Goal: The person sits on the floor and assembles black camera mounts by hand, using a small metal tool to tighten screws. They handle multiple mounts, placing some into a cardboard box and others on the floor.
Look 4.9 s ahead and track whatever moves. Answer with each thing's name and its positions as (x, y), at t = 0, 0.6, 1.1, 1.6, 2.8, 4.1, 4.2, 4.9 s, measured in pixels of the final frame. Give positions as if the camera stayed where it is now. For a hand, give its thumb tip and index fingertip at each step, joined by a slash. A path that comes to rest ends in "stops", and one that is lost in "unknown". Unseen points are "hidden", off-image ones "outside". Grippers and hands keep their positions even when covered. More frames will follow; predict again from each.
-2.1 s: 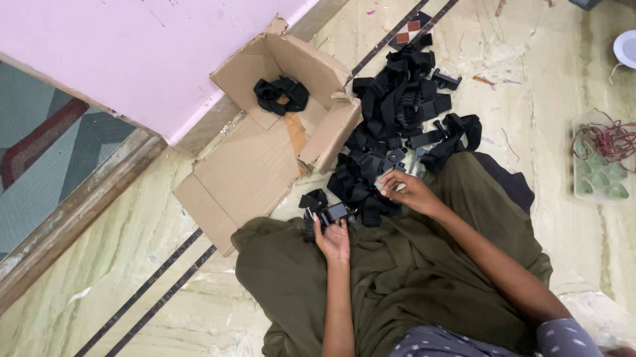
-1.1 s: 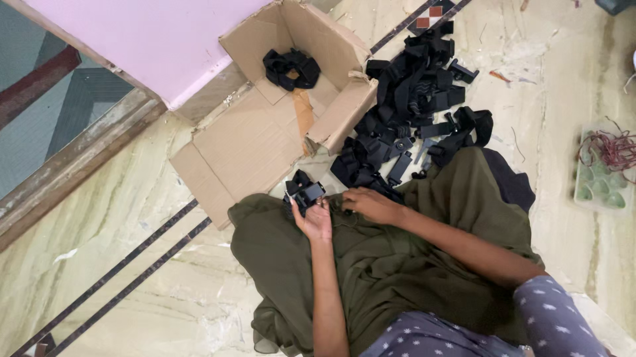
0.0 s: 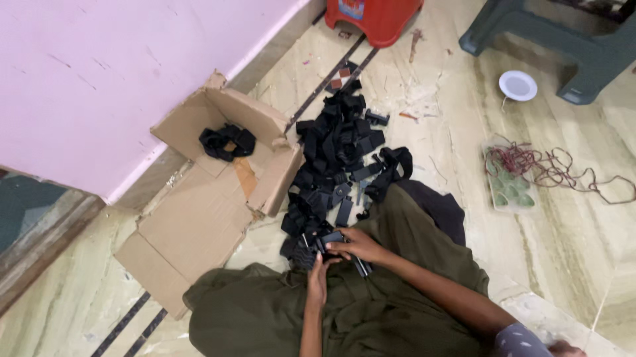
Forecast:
black head-strap camera mount with phone clamp: (316, 248) (328, 229) (380, 212) (355, 274) (306, 243) (291, 274) (293, 275) (296, 276)
silver metal screw: (304, 241) (326, 220) (386, 196) (358, 272) (314, 259) (306, 272) (307, 271) (310, 266)
small grey metal tool: (363, 267) (368, 249) (405, 244) hidden hidden hidden hidden hidden
left hand: (318, 253)/(333, 249) (302, 253)/(305, 256) (280, 259)/(292, 251) (390, 305)/(382, 258) (302, 247)/(305, 224) (298, 272)/(277, 264) (301, 272)/(280, 266) (319, 277)/(290, 271)
right hand: (329, 246)/(330, 246) (352, 219)/(357, 226) (411, 204)/(400, 207) (390, 258)/(387, 265) (361, 245)/(348, 233) (318, 278)/(314, 278) (317, 276)/(316, 277) (315, 265)/(323, 277)

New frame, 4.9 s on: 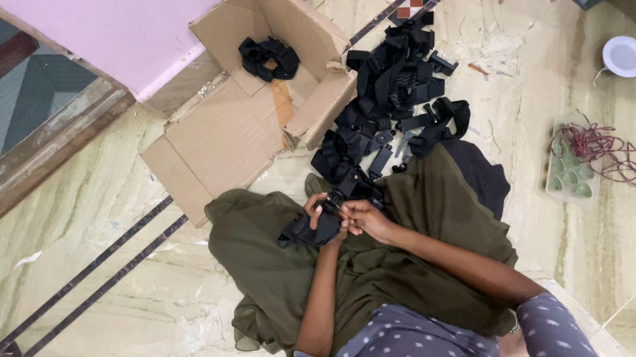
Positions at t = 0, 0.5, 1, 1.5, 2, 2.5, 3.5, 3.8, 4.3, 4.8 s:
black head-strap camera mount with phone clamp: (323, 212) (313, 209) (313, 211) (314, 211) (364, 176) (372, 212) (353, 202) (348, 206) (348, 209) (344, 210)
silver metal screw: (338, 206) (327, 209) (329, 217) (321, 213) (373, 184) (381, 215) (357, 192) (353, 200) (350, 205) (348, 206)
left hand: (347, 219)/(319, 206) (319, 212)/(298, 195) (316, 212)/(307, 189) (297, 220)/(318, 188) (357, 216)/(367, 204) (357, 201)/(368, 200) (341, 195)/(346, 192) (341, 193)/(335, 188) (340, 192)/(332, 204) (335, 194)/(333, 200)
right hand: (343, 206)/(349, 220) (352, 196)/(346, 199) (349, 204)/(343, 198) (341, 222)/(345, 210) (391, 162)/(393, 160) (372, 178)/(366, 171) (362, 191)/(361, 190) (358, 199)/(360, 195) (359, 204)/(360, 203) (355, 206)/(354, 202)

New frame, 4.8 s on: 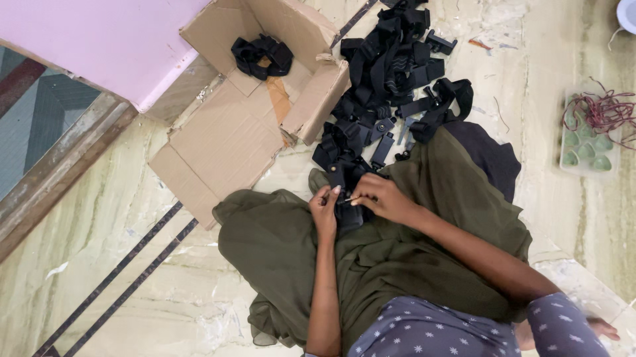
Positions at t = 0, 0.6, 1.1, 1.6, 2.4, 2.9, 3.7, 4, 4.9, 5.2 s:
right hand: (356, 200)/(355, 196) (359, 199)/(360, 209) (357, 200)/(356, 196) (360, 200)/(356, 197) (362, 205)/(357, 202) (358, 203)/(354, 197) (357, 202)/(357, 195) stops

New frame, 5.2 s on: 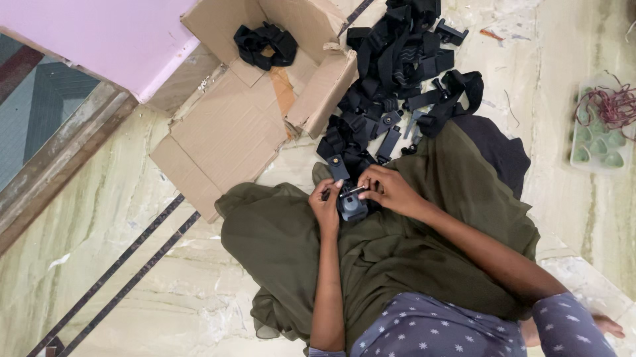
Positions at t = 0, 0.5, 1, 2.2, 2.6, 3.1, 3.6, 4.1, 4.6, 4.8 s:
right hand: (360, 196)/(363, 186) (362, 182)/(376, 190) (362, 189)/(364, 181) (364, 188)/(366, 189) (366, 181)/(372, 198) (363, 192)/(364, 190) (368, 190)/(366, 186) (370, 189)/(369, 186) (367, 191)/(367, 184) (369, 195)/(367, 183)

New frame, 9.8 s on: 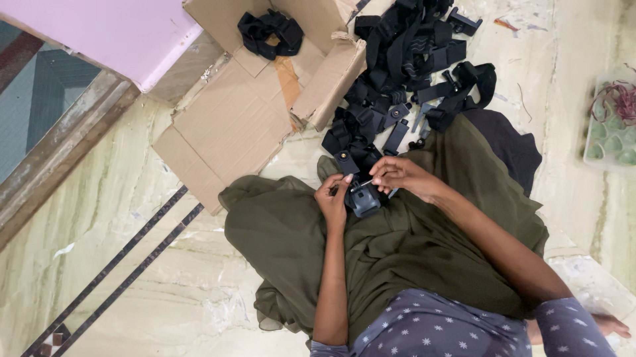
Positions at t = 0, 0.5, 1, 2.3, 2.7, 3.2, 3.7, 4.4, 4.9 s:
black head-strap camera mount with phone clamp: (362, 193) (358, 192) (359, 187) (378, 175) (394, 162) (352, 186) (342, 179) (345, 178) (344, 173)
silver metal screw: (366, 182) (366, 178) (395, 168) hidden hidden hidden hidden hidden hidden
left hand: (349, 176)/(346, 179) (345, 176)/(344, 179) (343, 177)/(345, 171) (356, 182)/(350, 174) (381, 204)/(382, 207) (383, 192)/(370, 174) (348, 184)/(353, 187) (352, 180)/(356, 182) (349, 180)/(334, 166)
right hand: (379, 182)/(375, 178) (381, 180)/(378, 176) (393, 151)/(393, 164) (397, 156)/(399, 149) (420, 157)/(422, 142) (387, 177)/(378, 162) (378, 167)/(379, 171) (382, 163)/(393, 177) (375, 165)/(390, 178)

